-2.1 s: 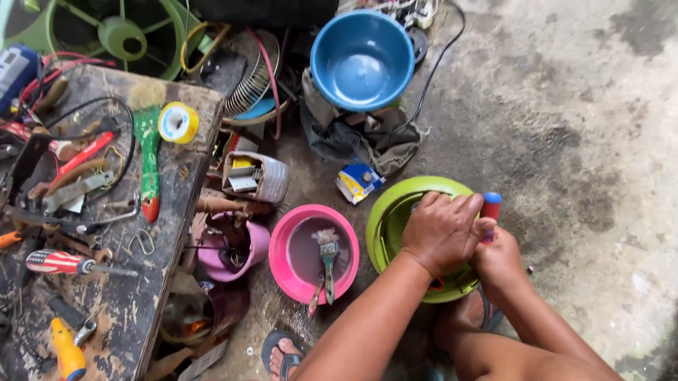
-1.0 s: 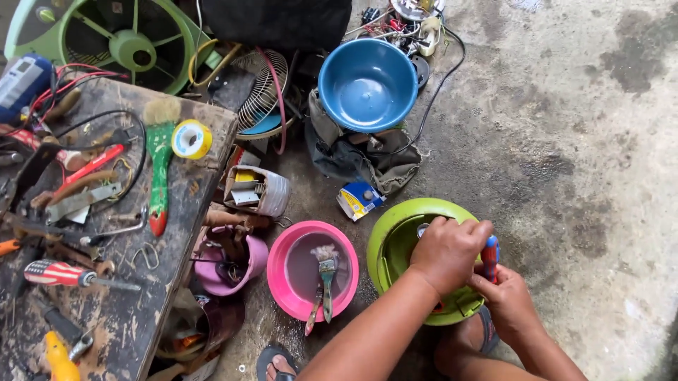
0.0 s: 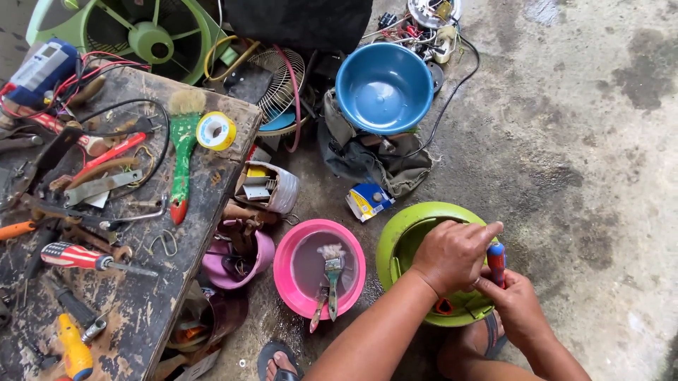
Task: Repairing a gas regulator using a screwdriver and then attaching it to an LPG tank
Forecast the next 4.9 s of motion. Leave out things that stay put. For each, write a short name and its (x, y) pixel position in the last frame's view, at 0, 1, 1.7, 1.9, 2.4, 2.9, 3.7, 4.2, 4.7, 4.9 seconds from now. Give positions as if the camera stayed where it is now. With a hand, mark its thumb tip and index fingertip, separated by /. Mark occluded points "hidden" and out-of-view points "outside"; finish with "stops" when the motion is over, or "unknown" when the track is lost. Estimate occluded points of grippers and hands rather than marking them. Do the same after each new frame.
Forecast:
red and blue screwdriver: (497, 267) (493, 265) (506, 271) (524, 273) (435, 293) (464, 243) (490, 225) (414, 322) outside outside
gray gas regulator with gauge: hidden hidden hidden (469, 285) outside outside outside outside outside outside
left hand: (482, 259)/(499, 225) (496, 267)/(499, 235) (503, 284)/(500, 235) (507, 296)/(500, 238) outside/(315, 314) outside/(204, 378) outside outside outside outside
right hand: (473, 282)/(471, 280) (473, 279)/(476, 284) (477, 289)/(473, 295) (486, 284)/(495, 290) (407, 329)/(403, 337) (460, 262)/(472, 267) (476, 237)/(477, 240) (369, 356)/(362, 287) outside outside

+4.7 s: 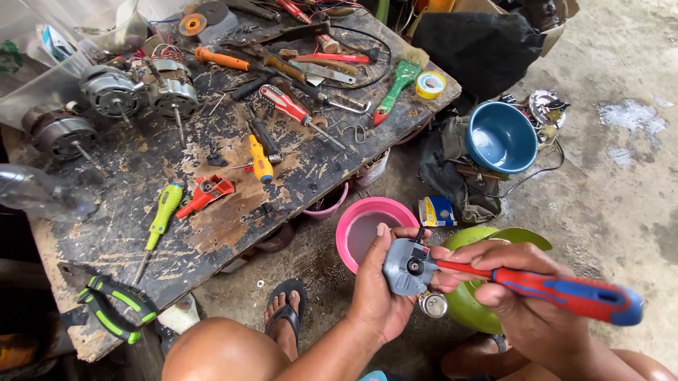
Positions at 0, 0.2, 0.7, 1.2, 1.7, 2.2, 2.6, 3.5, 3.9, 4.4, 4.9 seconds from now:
red and blue screwdriver: (535, 287) (506, 301) (491, 322) (489, 317) (481, 323) (493, 320) (515, 309) (523, 283) (534, 266) (524, 249) (544, 305)
gray gas regulator with gauge: (411, 267) (410, 265) (421, 267) (423, 265) (433, 266) (434, 267) (434, 265) (432, 268) (429, 265) (431, 274) (427, 261)
small black rubber seal ring: (415, 267) (415, 264) (429, 263) (432, 261) (441, 265) (443, 268) (442, 266) (442, 272) (435, 269) (437, 279) (434, 267)
left hand: (381, 227)/(416, 233) (379, 225)/(412, 232) (389, 233)/(416, 235) (395, 234)/(418, 235) (406, 235)/(430, 235) (411, 235)/(434, 235) (411, 234)/(434, 233) (413, 240)/(431, 240) (408, 234)/(434, 235) (416, 241)/(440, 244) (409, 230)/(431, 231)
right hand: (486, 292)/(474, 268) (446, 294)/(442, 277) (443, 279)/(454, 277) (445, 277)/(449, 275) (449, 295)/(463, 289) (461, 285)/(467, 287) (462, 274)/(470, 273) (465, 263)/(471, 271) (471, 252)/(480, 261) (467, 254)/(473, 268) (474, 276)/(477, 276)

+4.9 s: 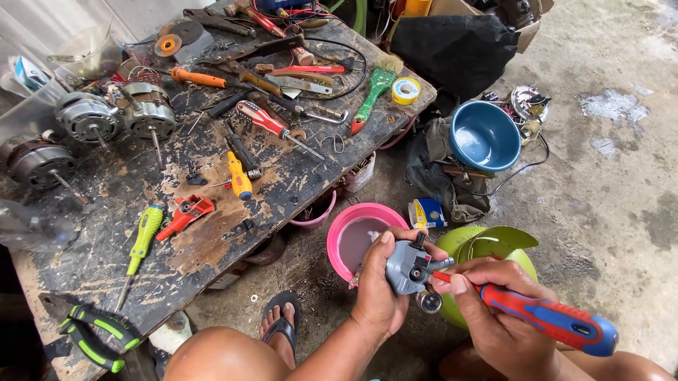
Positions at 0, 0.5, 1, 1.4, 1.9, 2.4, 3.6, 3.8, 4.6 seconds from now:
red and blue screwdriver: (521, 308) (442, 264) (368, 248) (332, 222) (274, 206) (243, 205) (255, 214) (264, 214) (267, 189)
gray gas regulator with gauge: (410, 268) (266, 187) (171, 191) (114, 202) (126, 203) (163, 193) (191, 185) stops
small black rubber seal ring: (417, 274) hidden hidden hidden (128, 208) (170, 199) (206, 184) stops
left hand: (391, 238)/(413, 237) (285, 176)/(285, 159) (184, 176)/(178, 173) (74, 181)/(98, 178) (82, 174)/(124, 168) (125, 164)/(165, 158) (157, 167)/(183, 156) (160, 170)/(187, 156) (153, 169)/(187, 155)
right hand: (452, 282)/(455, 282) (398, 273)/(411, 276) (334, 258)/(346, 262) (300, 238)/(302, 239) (242, 229)/(241, 230) (183, 209)/(193, 201) (202, 188)/(200, 184) (210, 190)/(211, 190) (203, 180)/(211, 184)

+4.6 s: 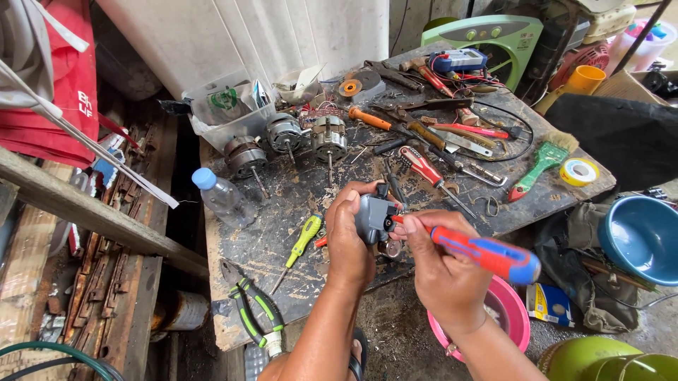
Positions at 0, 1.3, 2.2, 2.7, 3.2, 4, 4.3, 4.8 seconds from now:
red and blue screwdriver: (466, 247) (460, 231) (442, 234) (448, 232) (512, 248) (543, 265) (593, 263) (493, 251)
gray gas regulator with gauge: (375, 218) (371, 218) (387, 222) (378, 217) (393, 238) (440, 254) (435, 247) (493, 296)
small black rubber seal ring: (390, 223) (382, 227) hidden hidden (444, 240) hidden hidden hidden
left hand: (355, 197)/(379, 191) (356, 197)/(379, 194) (404, 220)/(398, 199) (372, 198)/(381, 191) (384, 216)/(408, 204) (452, 235)/(449, 227) (444, 221)/(447, 213) (516, 288)/(530, 271)
right hand: (410, 221)/(410, 225) (423, 218)/(416, 228) (417, 221)/(413, 226) (421, 221)/(413, 223) (479, 225)/(467, 222) (481, 257)/(499, 238) (520, 249)/(530, 238) (513, 307)/(507, 309)

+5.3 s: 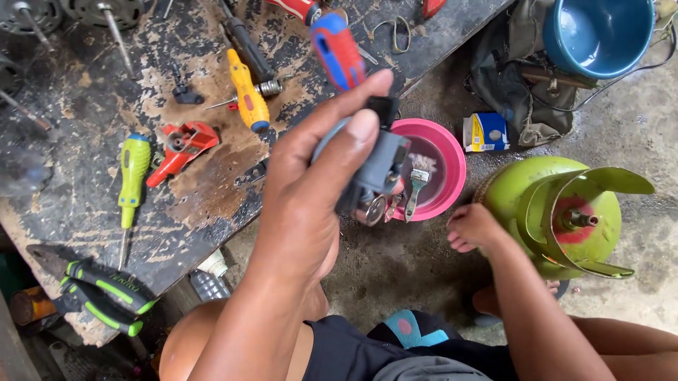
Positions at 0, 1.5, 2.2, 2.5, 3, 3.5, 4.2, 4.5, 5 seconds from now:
red and blue screwdriver: (344, 66) (405, 39) (385, 91) (374, 90) (372, 89) (385, 94) (389, 91) (392, 86) (393, 86)
gray gas regulator with gauge: (367, 161) (411, 136) (379, 180) (370, 180) (367, 178) (375, 178) stops
left hand: (364, 126)/(381, 79) (421, 79)/(443, 33) (393, 130)/(412, 91) (381, 134)/(399, 89) (378, 132)/(396, 88) (391, 135)/(409, 90) (393, 136)/(408, 91) (396, 134)/(409, 92) (400, 138)/(412, 96)
right hand: (452, 226)/(446, 230) (610, 219)/(617, 219) (588, 213)/(593, 216) (596, 215)/(594, 215) (587, 223)/(587, 219) (601, 221)/(598, 216) (590, 244)/(589, 240) (559, 254)/(559, 248) (579, 235)/(587, 239)

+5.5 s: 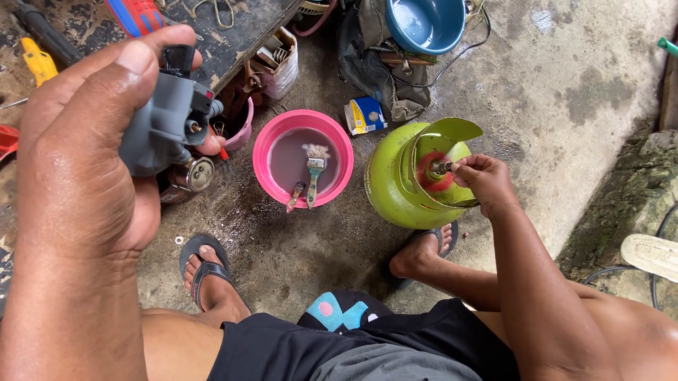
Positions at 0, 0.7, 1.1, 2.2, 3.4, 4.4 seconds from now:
red and blue screwdriver: (138, 19) (146, 25) (150, 26) (156, 28) (162, 30) (165, 37)
gray gas regulator with gauge: (167, 122) (171, 122) (177, 119) (181, 121) (186, 118) (190, 122)
left hand: (148, 71)/(190, 38) (154, 64)/(196, 39) (156, 61)/(201, 38) (165, 65)/(206, 38) (170, 57)/(212, 39) (178, 59)/(214, 46)

